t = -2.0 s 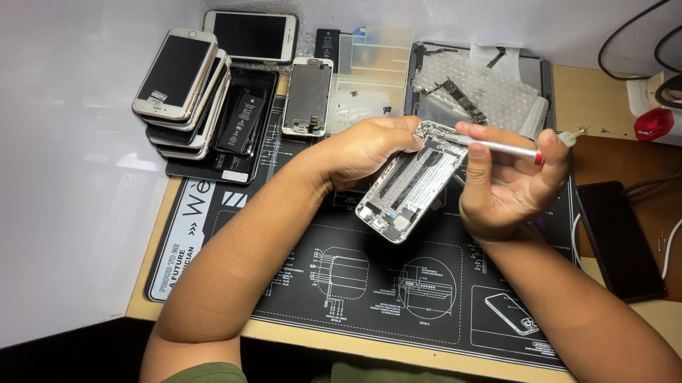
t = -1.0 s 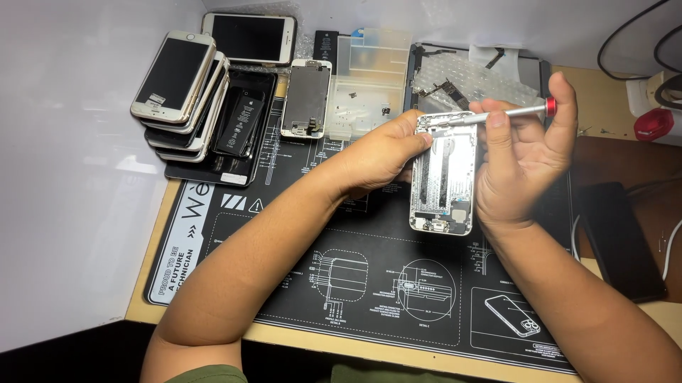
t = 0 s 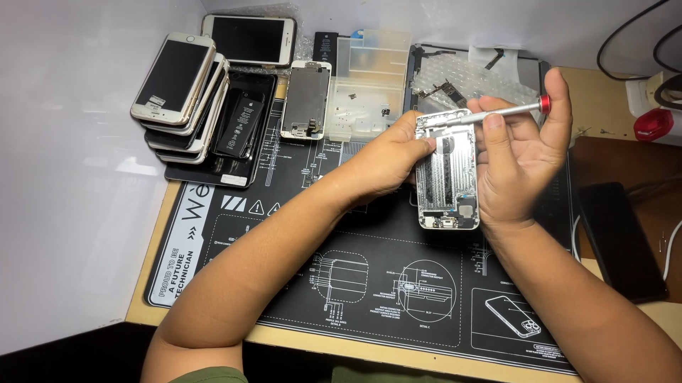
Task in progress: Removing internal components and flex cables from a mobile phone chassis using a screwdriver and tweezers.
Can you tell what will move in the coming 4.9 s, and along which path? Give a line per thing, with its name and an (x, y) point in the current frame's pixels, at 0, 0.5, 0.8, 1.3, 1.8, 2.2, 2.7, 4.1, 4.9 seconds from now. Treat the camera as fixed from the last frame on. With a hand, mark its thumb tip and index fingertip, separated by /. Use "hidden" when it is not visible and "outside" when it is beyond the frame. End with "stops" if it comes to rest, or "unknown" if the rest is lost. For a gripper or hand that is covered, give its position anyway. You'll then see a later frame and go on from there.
silver phone chassis: (447, 170) (445, 171) (446, 171) (446, 171) (446, 171) (446, 171) (446, 170) (431, 157) (412, 170)
silver screwdriver with red cap: (488, 115) (489, 115) (489, 113) (491, 114) (492, 115) (492, 114) (495, 115) (525, 110) (459, 145)
left hand: (433, 141)/(438, 132) (432, 141)/(439, 130) (433, 140)/(439, 132) (435, 140)/(439, 134) (435, 141)/(440, 132) (435, 140)/(441, 131) (435, 139)/(442, 131) (421, 107)/(422, 108) (414, 113)/(416, 112)
right hand: (491, 115)/(555, 77) (495, 118)/(557, 77) (495, 115)/(559, 74) (493, 113)/(560, 77) (494, 117)/(562, 79) (492, 112)/(564, 77) (497, 116)/(566, 84) (543, 105)/(613, 81) (445, 137)/(434, 136)

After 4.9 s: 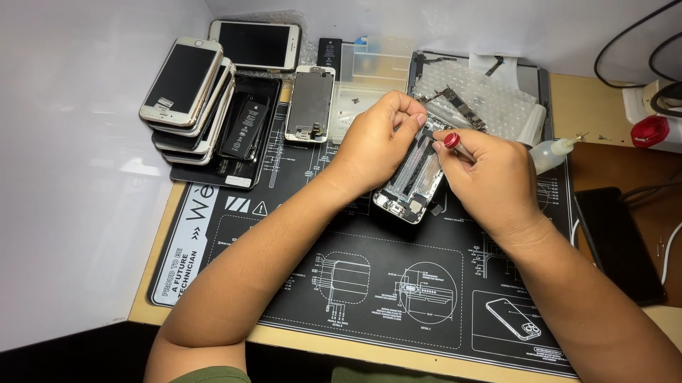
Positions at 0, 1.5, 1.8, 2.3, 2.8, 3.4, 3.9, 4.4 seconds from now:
silver phone chassis: (415, 172) (363, 99) (360, 97) (361, 101) (368, 111) (365, 108) (372, 117) (413, 159)
silver screwdriver with red cap: (460, 149) (438, 164) (409, 171) (405, 167) (441, 156) (433, 184) (446, 161) (470, 143)
left hand: (417, 117)/(419, 116) (346, 39)/(348, 41) (342, 34)/(346, 34) (347, 39)/(351, 41) (361, 49)/(364, 53) (356, 45)/(357, 50) (369, 56)/(370, 60) (400, 94)/(399, 97)
right hand: (447, 140)/(436, 140) (419, 167)/(420, 172) (407, 174)/(408, 165) (407, 172)/(411, 162) (421, 151)/(417, 149) (439, 193)/(452, 190) (444, 170)/(446, 163) (439, 138)/(460, 148)

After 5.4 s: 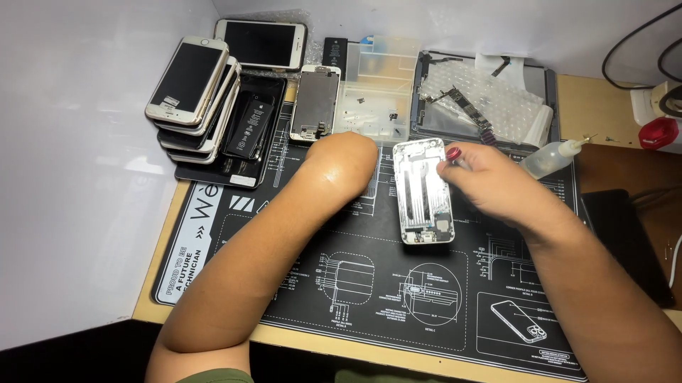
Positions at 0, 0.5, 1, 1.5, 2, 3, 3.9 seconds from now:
silver phone chassis: (423, 191) (437, 215) (437, 210) (436, 197) (440, 138) (426, 141) (433, 171)
silver screwdriver with red cap: (459, 160) (457, 179) (459, 176) (466, 163) (505, 127) (593, 113) (503, 155)
left hand: (358, 186)/(351, 170) (353, 181)/(351, 178) (349, 176)/(349, 179) (370, 140)/(351, 155) (424, 119)/(421, 132) (406, 113)/(429, 108) (422, 143)/(460, 133)
right hand: (438, 164)/(428, 172) (448, 186)/(453, 201) (448, 181)/(453, 195) (450, 167)/(463, 183) (471, 123)/(480, 134) (601, 111)/(661, 71) (497, 157)/(560, 162)

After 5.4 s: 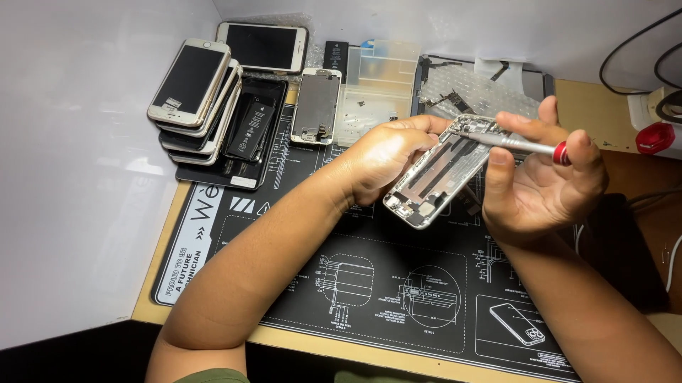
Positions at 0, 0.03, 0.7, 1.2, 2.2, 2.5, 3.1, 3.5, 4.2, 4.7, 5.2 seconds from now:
silver phone chassis: (440, 171) (441, 171) (442, 181) (446, 176) (450, 173) (451, 171) (446, 170) (443, 170) (434, 142) (442, 152) (441, 158)
silver screwdriver with red cap: (509, 144) (511, 144) (516, 138) (516, 128) (518, 117) (520, 118) (527, 107) (533, 107) (488, 155) (503, 131) (500, 133)
left hand: (436, 143)/(457, 136) (436, 145)/(458, 137) (440, 152)/(458, 145) (433, 147)/(450, 142) (429, 142)/(449, 135) (430, 141)/(450, 132) (441, 135)/(444, 121) (436, 126)/(433, 133) (416, 102)/(417, 102) (364, 145)/(353, 150) (343, 178)/(349, 171)
right hand: (501, 152)/(584, 138) (504, 148)/(585, 137) (506, 144)/(592, 118) (507, 128)/(592, 105) (514, 122)/(596, 89) (515, 123)/(595, 93) (521, 107)/(592, 81) (529, 107)/(606, 86) (480, 122)/(473, 133) (477, 128)/(472, 136) (474, 129)/(468, 139)

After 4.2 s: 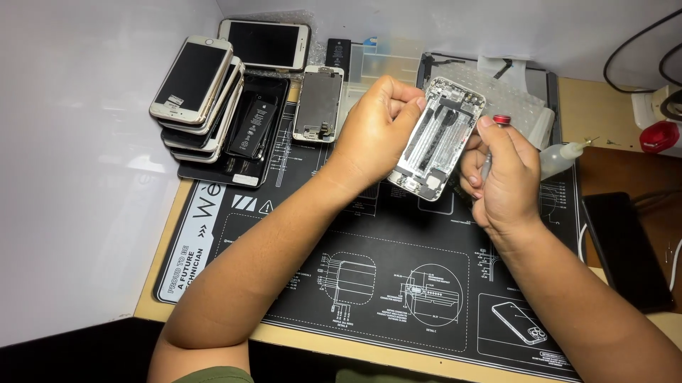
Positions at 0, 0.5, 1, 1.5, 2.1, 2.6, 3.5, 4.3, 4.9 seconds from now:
silver phone chassis: (437, 139) (444, 150) (444, 156) (441, 160) (440, 160) (429, 130) (438, 158) (443, 167) (444, 167)
silver screwdriver with red cap: (491, 152) (506, 129) (503, 130) (500, 131) (500, 132) (505, 144) (527, 144) (482, 149) (484, 149)
left hand: (419, 99)/(420, 99) (366, 143)/(355, 148) (345, 176)/(351, 169) (343, 175)/(349, 169) (390, 103)/(384, 126) (402, 103)/(404, 108) (417, 132)/(434, 124) (427, 141)/(441, 136) (428, 140)/(442, 134)
right hand: (483, 119)/(476, 130) (480, 125)/(475, 134) (477, 126)/(471, 137) (473, 129)/(466, 138) (472, 129)/(466, 140) (527, 114)/(493, 132) (513, 141)/(616, 135) (471, 154)/(539, 128) (473, 153)/(540, 126)

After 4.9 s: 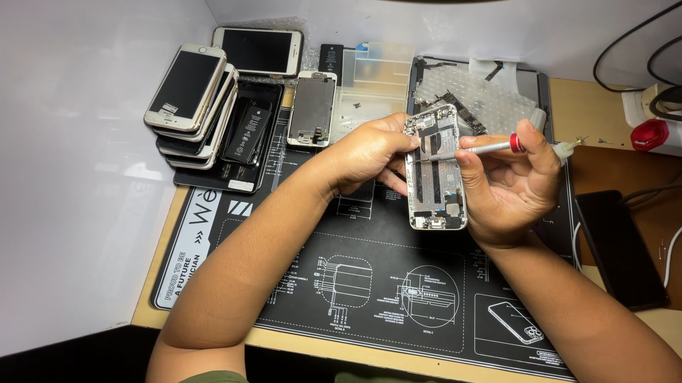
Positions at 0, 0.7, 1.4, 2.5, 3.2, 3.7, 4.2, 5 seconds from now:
silver phone chassis: (436, 168) (440, 165) (441, 161) (442, 157) (442, 158) (440, 159) (420, 211) (406, 239)
silver screwdriver with red cap: (473, 150) (479, 148) (475, 144) (478, 133) (478, 132) (484, 133) (538, 127) (497, 128)
left hand: (420, 142)/(434, 136) (421, 140)/(429, 134) (420, 137)/(433, 129) (420, 135)/(430, 126) (417, 137)/(430, 126) (418, 137)/(430, 128) (425, 178)/(424, 184) (416, 220)/(414, 208)
right hand: (463, 154)/(526, 127) (466, 151)/(529, 129) (476, 153)/(524, 118) (473, 141)/(522, 102) (479, 136)/(523, 96) (489, 133)/(542, 97) (551, 129)/(639, 100) (511, 126)/(569, 97)

